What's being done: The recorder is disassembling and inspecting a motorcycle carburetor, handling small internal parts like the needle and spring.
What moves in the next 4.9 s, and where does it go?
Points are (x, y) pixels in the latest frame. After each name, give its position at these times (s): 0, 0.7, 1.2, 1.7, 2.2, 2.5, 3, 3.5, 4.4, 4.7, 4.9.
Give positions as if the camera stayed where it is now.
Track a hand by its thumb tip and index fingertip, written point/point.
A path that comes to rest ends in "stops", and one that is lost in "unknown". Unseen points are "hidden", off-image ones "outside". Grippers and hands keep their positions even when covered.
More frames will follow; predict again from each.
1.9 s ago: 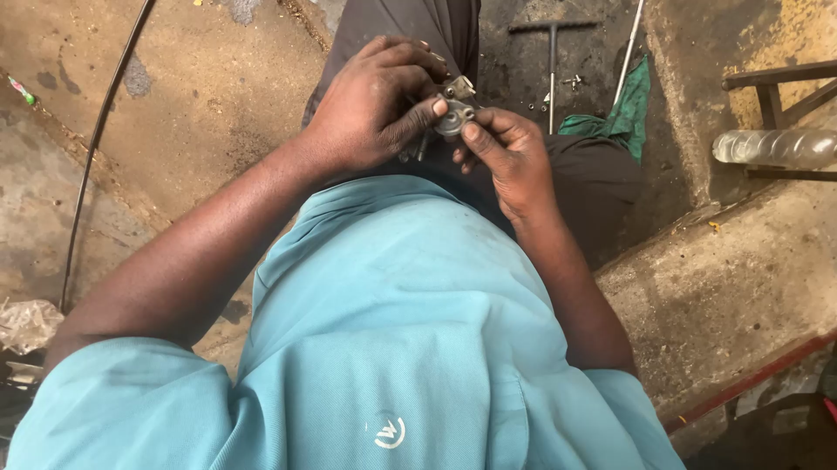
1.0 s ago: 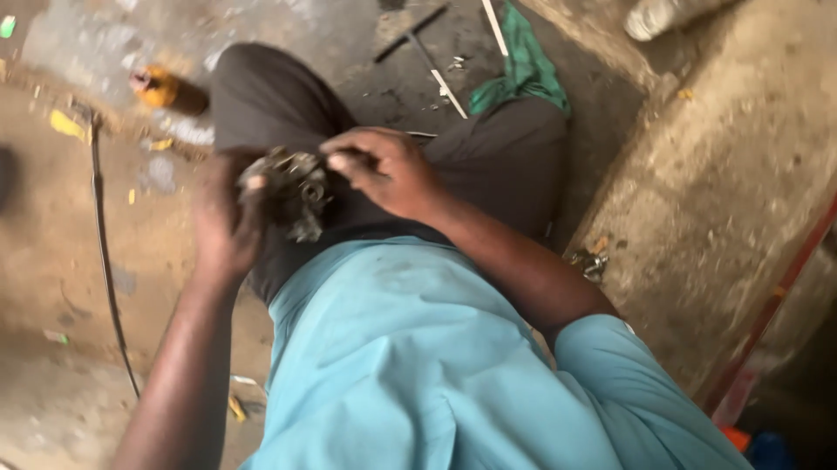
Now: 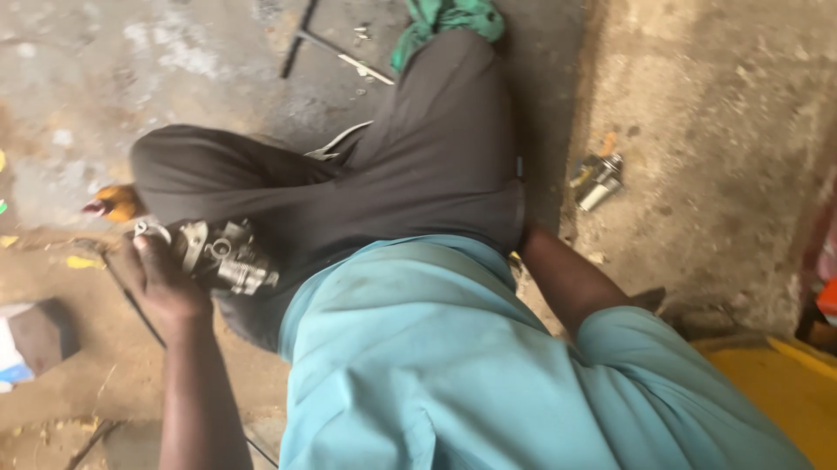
metal carburetor body: (228, 258) (218, 271) (194, 255) (196, 256) (180, 251) (195, 252) (177, 272) (175, 273) (199, 260) (205, 273) (204, 273)
round metal carburetor cap: (152, 232) (143, 262) (112, 260) (109, 249) (64, 240) (74, 245) (54, 262) (48, 264) (85, 244) (93, 257) (93, 256)
screwdriver with pale handle: hidden hidden hidden hidden hidden (478, 76) (204, 291) (205, 294) (212, 281) (258, 272) (232, 276)
left hand: (133, 243)/(133, 226) (135, 278)/(132, 263) (99, 268)/(103, 256) (99, 252)/(116, 240) (93, 241)/(97, 245) (81, 248)/(62, 258) (49, 263)/(58, 268) (47, 262)/(59, 270) (115, 246)/(79, 252) (99, 248)/(85, 267) (98, 249)/(89, 265)
right hand: (491, 202)/(490, 199) (477, 151)/(471, 149) (498, 113)/(487, 112) (447, 119)/(436, 122) (505, 131)/(492, 137) (479, 93)/(475, 83) (223, 299)/(222, 282) (224, 292)/(227, 288) (250, 282)/(213, 273) (261, 277)/(247, 266) (259, 287)/(244, 275)

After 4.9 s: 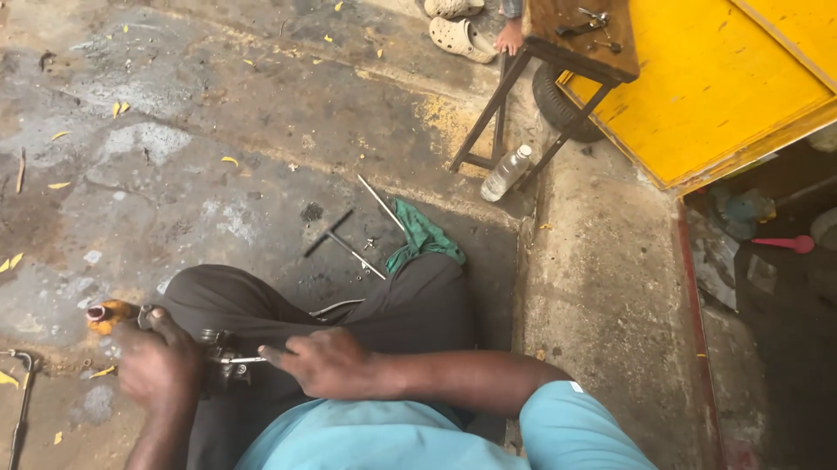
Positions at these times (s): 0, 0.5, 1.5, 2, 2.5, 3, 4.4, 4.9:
round metal carburetor cap: (149, 317) (143, 321) (144, 319) (142, 321) (144, 322) (134, 330) (135, 320) (136, 321)
screwdriver with pale handle: (259, 359) (274, 368) (263, 360) (259, 360) (260, 365) (260, 360) (263, 355) (256, 356)
left hand: (161, 311)/(136, 326) (154, 314)/(131, 330) (159, 314)/(117, 325) (154, 315)/(128, 331) (153, 316)/(131, 334) (139, 325)/(125, 341) (148, 313)/(122, 326) (145, 316)/(125, 332)
right hand: (279, 374)/(267, 363) (280, 362)/(267, 383) (292, 366)/(266, 360) (283, 380)/(261, 350) (273, 381)/(261, 364) (275, 372)/(258, 345) (285, 368)/(273, 348) (299, 360)/(271, 351)

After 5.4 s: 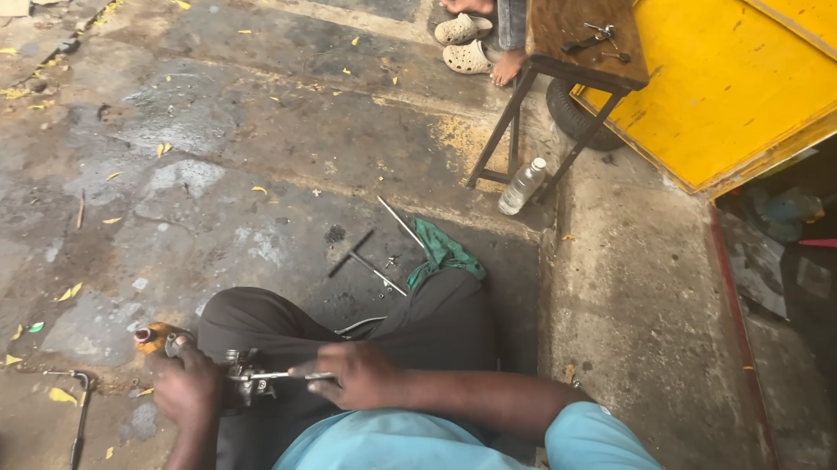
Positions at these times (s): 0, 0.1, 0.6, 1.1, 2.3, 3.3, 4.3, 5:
metal carburetor body: (245, 377) (247, 377) (251, 374) (268, 368) (258, 365) (271, 360) (258, 387) (255, 386)
round metal carburetor cap: (177, 343) (179, 343) (186, 338) (204, 333) (191, 329) (204, 321) (194, 352) (192, 351)
screwdriver with pale handle: (288, 375) (289, 374) (296, 376) (311, 369) (294, 362) (305, 358) (293, 386) (296, 382)
left hand: (184, 340)/(166, 354) (187, 338)/(165, 352) (195, 334)/(179, 353) (208, 328)/(191, 344) (192, 326)/(180, 337) (229, 339)/(214, 339) (199, 346)/(186, 357) (198, 345)/(184, 356)
right hand: (310, 392)/(293, 373) (313, 377)/(301, 368) (321, 381)/(314, 353) (327, 375)/(322, 365) (309, 374)/(308, 362) (325, 376)/(332, 361) (315, 405)/(309, 392) (314, 404)/(321, 348)

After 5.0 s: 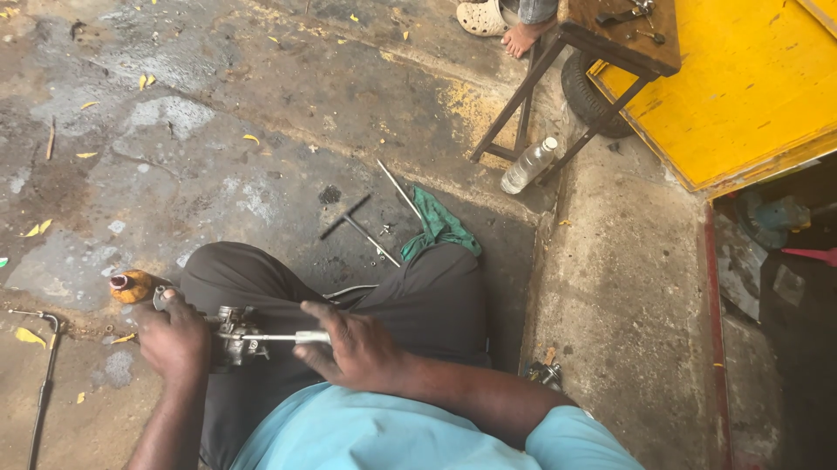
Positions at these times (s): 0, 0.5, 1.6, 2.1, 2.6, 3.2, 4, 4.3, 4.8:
metal carburetor body: (234, 337) (235, 337) (248, 344) (257, 349) (264, 339) (268, 342) (281, 331) stops
round metal carburetor cap: (165, 298) (164, 299) (235, 282) (263, 287) (275, 308) (285, 313) (294, 312) stops
left hand: (171, 292)/(156, 303) (171, 294)/(159, 305) (244, 281)/(231, 288) (271, 293)/(255, 297) (255, 300)/(261, 276) (264, 309)/(259, 281) (284, 321)/(272, 307) stops
right hand: (300, 360)/(309, 303) (303, 360)/(300, 322) (496, 286)/(496, 284) (291, 312)/(267, 272) (288, 321)/(279, 293) (292, 331)/(292, 302) (288, 332)/(304, 308) (293, 338)/(300, 297) (300, 332)/(287, 301)

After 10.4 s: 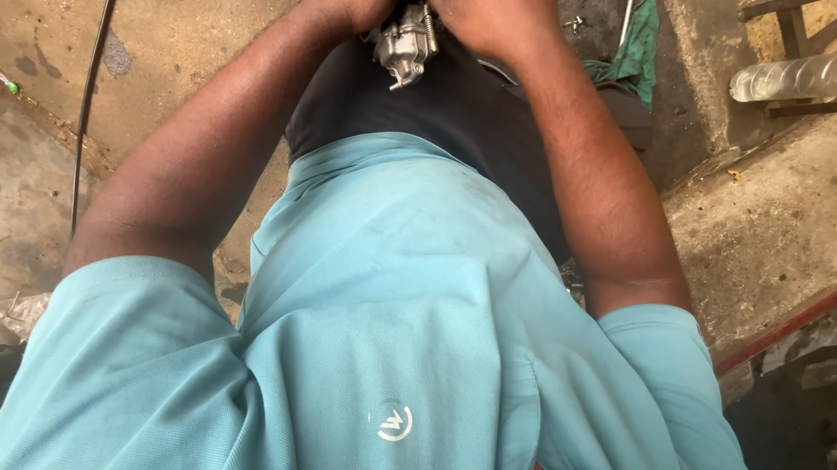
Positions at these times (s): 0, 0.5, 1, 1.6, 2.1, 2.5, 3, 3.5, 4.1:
metal carburetor body: hidden hidden (410, 67) (414, 70) (413, 77) (411, 75) (413, 75) (412, 81) (417, 100)
round metal carburetor cap: hidden hidden (442, 18) (477, 17) (448, 32) (442, 27) (444, 29) (446, 33) (462, 59)

